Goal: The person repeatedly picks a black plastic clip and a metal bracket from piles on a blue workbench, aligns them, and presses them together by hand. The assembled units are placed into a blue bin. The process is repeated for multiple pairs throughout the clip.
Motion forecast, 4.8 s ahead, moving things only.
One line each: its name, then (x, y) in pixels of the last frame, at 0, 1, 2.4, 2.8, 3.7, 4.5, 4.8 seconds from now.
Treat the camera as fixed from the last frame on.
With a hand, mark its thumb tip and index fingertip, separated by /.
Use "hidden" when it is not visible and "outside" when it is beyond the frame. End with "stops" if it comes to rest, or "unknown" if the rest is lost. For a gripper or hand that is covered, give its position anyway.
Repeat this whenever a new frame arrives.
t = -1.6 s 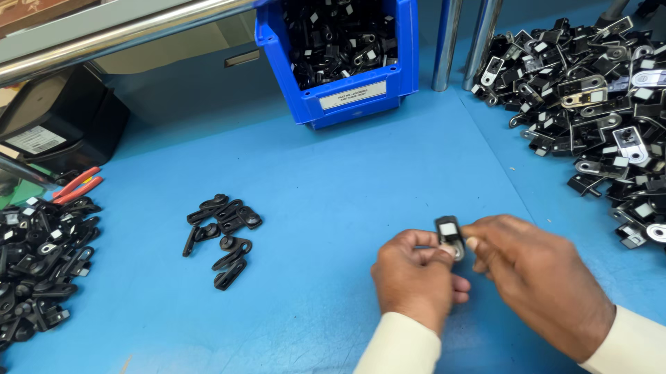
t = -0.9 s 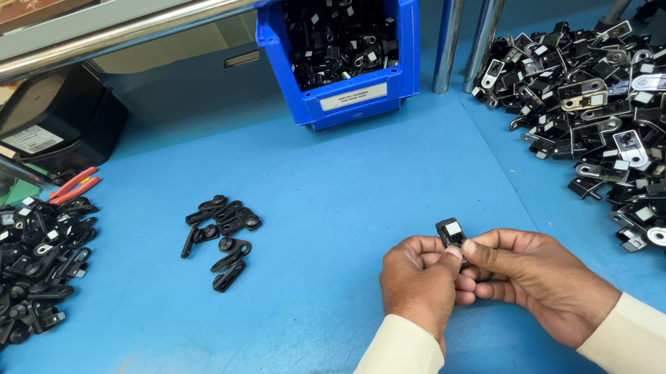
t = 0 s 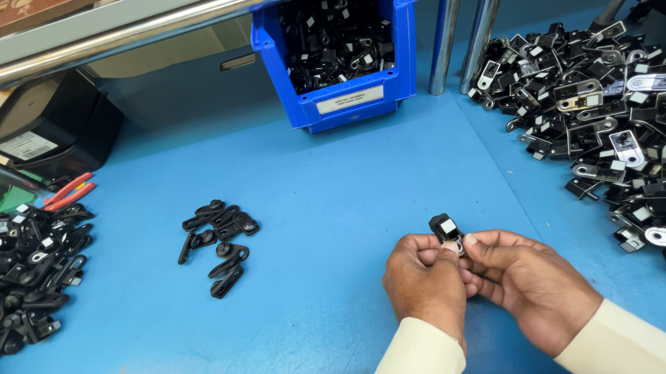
black clip with metal bracket: (447, 233) (457, 243) (463, 233) (464, 233) (474, 237) (478, 236) (480, 231)
left hand: (448, 242)/(452, 244) (458, 239)/(449, 232) (460, 232)/(449, 230) (462, 230)/(452, 233) (467, 235)/(463, 245) (490, 245)/(467, 238) (477, 239)/(467, 234)
right hand: (473, 240)/(462, 250) (486, 242)/(482, 251) (491, 235)/(477, 241) (496, 235)/(476, 248) (490, 237)/(478, 255) (505, 227)/(491, 225) (508, 222)/(497, 226)

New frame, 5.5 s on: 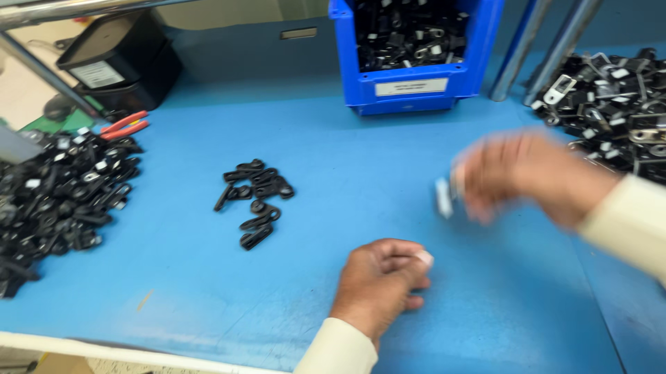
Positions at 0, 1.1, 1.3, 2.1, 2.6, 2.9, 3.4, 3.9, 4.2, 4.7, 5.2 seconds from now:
black plastic clip: (282, 188) (291, 185) (345, 180) (465, 255) (462, 265) (492, 269) (498, 274) (490, 272) (495, 265) stops
metal bracket with white pad: (633, 228) (633, 228) (633, 228) (556, 223) (546, 226) (517, 265) (510, 269) (502, 272) (505, 261) stops
left hand: (425, 259)/(424, 257) (294, 198)/(287, 183) (350, 184)/(343, 184) (454, 252)/(446, 264) (447, 253)/(441, 252) (470, 255)/(465, 261) (478, 265)/(473, 281) (483, 280)/(474, 272) (482, 279)/(476, 272) (492, 277)/(488, 262) (493, 286)/(478, 261)
right hand: (468, 175)/(460, 170) outside (641, 243)/(644, 213) (546, 239)/(559, 213) (534, 242)/(548, 224) (518, 284)/(521, 263) (508, 288)/(514, 267) (499, 292)/(499, 271) (495, 276)/(502, 261) (511, 269)/(507, 267) (507, 261)/(506, 260)

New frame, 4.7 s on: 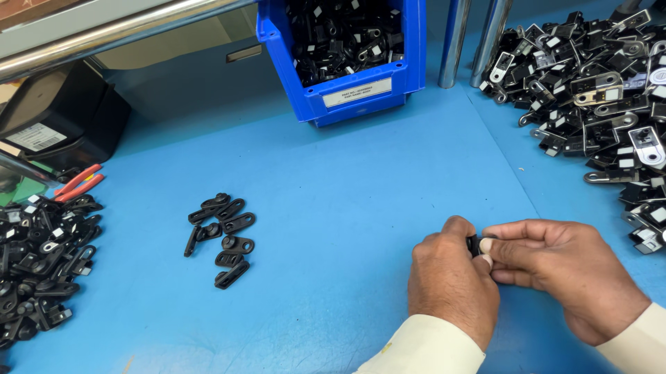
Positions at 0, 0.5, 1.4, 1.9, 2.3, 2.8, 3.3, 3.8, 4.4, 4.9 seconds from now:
black plastic clip: (473, 246) (474, 245) (481, 260) (460, 249) (469, 249) (468, 239) (465, 236) (482, 242) (479, 236) (473, 236)
metal bracket with white pad: (480, 247) (480, 247) (482, 256) (460, 248) (470, 248) (468, 238) (464, 236) (489, 242) (485, 235) (480, 235)
left hand: (478, 262)/(472, 247) (480, 270)/(462, 247) (484, 268)/(476, 237) (470, 262)/(456, 234) (473, 262)/(460, 237) (473, 251)/(457, 225) (475, 239)/(446, 228) (490, 234)/(481, 231) (477, 224)/(472, 230) (481, 230)/(466, 229)
right hand: (496, 248)/(493, 245) (491, 240)/(490, 239) (501, 248)/(497, 265) (500, 267)/(488, 257) (493, 255)/(484, 259) (492, 255)/(484, 267) (495, 254)/(485, 249) (518, 242)/(503, 250) (522, 234)/(507, 232) (505, 252)/(494, 258)

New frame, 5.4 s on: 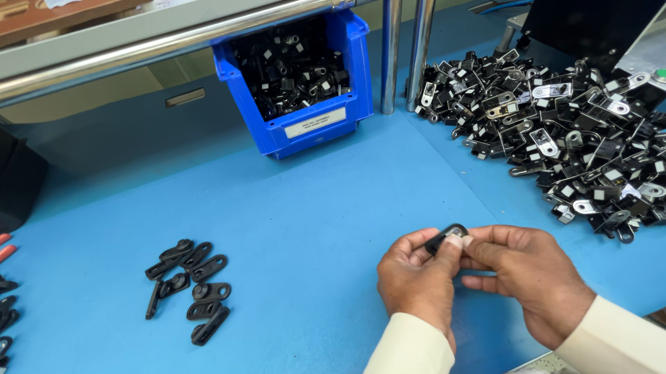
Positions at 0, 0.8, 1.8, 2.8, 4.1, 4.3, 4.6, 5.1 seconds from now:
black plastic clip: (445, 239) (458, 246) (454, 229) (436, 228) hidden hidden hidden hidden
metal bracket with white pad: (451, 236) (460, 244) (454, 229) (434, 229) hidden hidden hidden hidden
black plastic clip: (209, 267) (209, 267) (209, 267) (209, 267) (212, 264) (215, 261) (225, 249) (401, 251)
metal bracket with white pad: (483, 150) (483, 150) (483, 150) (483, 150) (483, 150) (480, 144) (478, 161) (485, 187)
left hand: (452, 230)/(435, 232) (459, 245)/(453, 244) (461, 231)/(452, 235) (433, 244)/(423, 229) (206, 281)/(202, 259) (211, 269)/(207, 257) (219, 258)/(212, 249) (387, 247)/(385, 238)
right hand: (467, 245)/(457, 248) (475, 242)/(468, 239) (463, 234)/(458, 245) (452, 217)/(443, 216) (489, 118)/(487, 116) (471, 147)/(468, 130) (481, 155)/(479, 154) (499, 180)/(497, 184)

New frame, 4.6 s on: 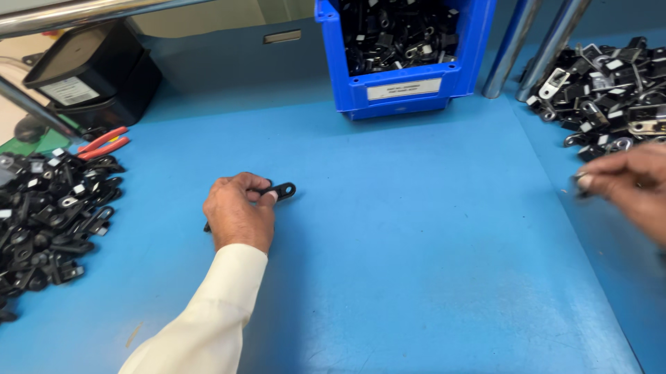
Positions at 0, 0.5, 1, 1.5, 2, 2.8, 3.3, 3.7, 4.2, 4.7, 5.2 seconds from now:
black plastic clip: (276, 192) (448, 253) (462, 262) (473, 270) (501, 269) (503, 260) (505, 255) (500, 270) (506, 251) (500, 251) (494, 253)
metal bracket with white pad: (583, 184) (579, 218) (595, 210) (547, 252) (515, 258) (521, 272) (526, 256) (518, 258) (524, 250) (520, 251) (514, 256)
left hand: (270, 198)/(266, 189) (432, 244)/(434, 234) (443, 251)/(438, 250) (451, 255)/(449, 255) (471, 253)/(470, 260) (494, 279)/(481, 267) (499, 267)/(496, 253) (498, 261)/(487, 248) (497, 255)/(468, 236) (488, 263)/(467, 237) (486, 273)/(469, 252)
right hand: (589, 178)/(587, 176) (602, 214)/(596, 218) (571, 218)/(584, 206) (522, 256)/(532, 237) (513, 275)/(510, 249) (511, 288)/(505, 259) (511, 264)/(505, 243) (513, 259)/(506, 252) (503, 256)/(497, 248) (493, 252)/(494, 247) (501, 245)/(498, 253)

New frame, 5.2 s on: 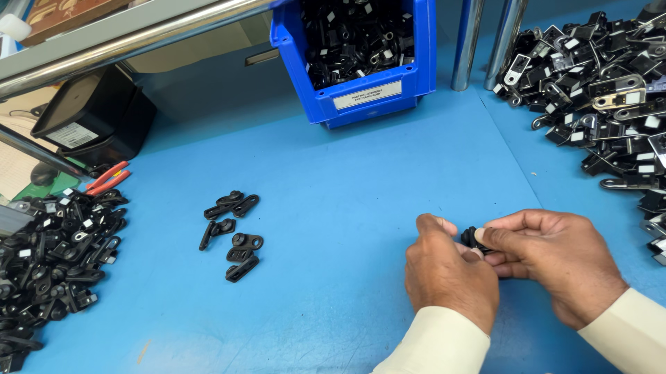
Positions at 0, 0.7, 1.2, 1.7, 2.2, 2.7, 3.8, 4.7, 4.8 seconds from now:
black plastic clip: (471, 239) (471, 241) (483, 251) (489, 258) (488, 260) (482, 247) (480, 234) (488, 234) (490, 230)
metal bracket with white pad: (478, 240) (473, 241) (482, 250) (489, 258) (488, 259) (483, 247) (479, 234) (496, 235) (498, 230)
left hand: (470, 258)/(453, 240) (478, 252)/(460, 226) (482, 261)/(473, 233) (487, 270)/(476, 244) (484, 268)/(474, 236) (484, 262)/(475, 233) (492, 233)/(459, 224) (493, 225)/(478, 220) (492, 221)/(478, 218)
right hand: (486, 230)/(486, 238) (509, 234)/(507, 252) (508, 238)/(501, 255) (522, 222)/(505, 241) (497, 232)/(488, 251) (509, 250)/(496, 261) (513, 246)/(501, 245) (522, 238)/(507, 239) (522, 241)/(508, 236)

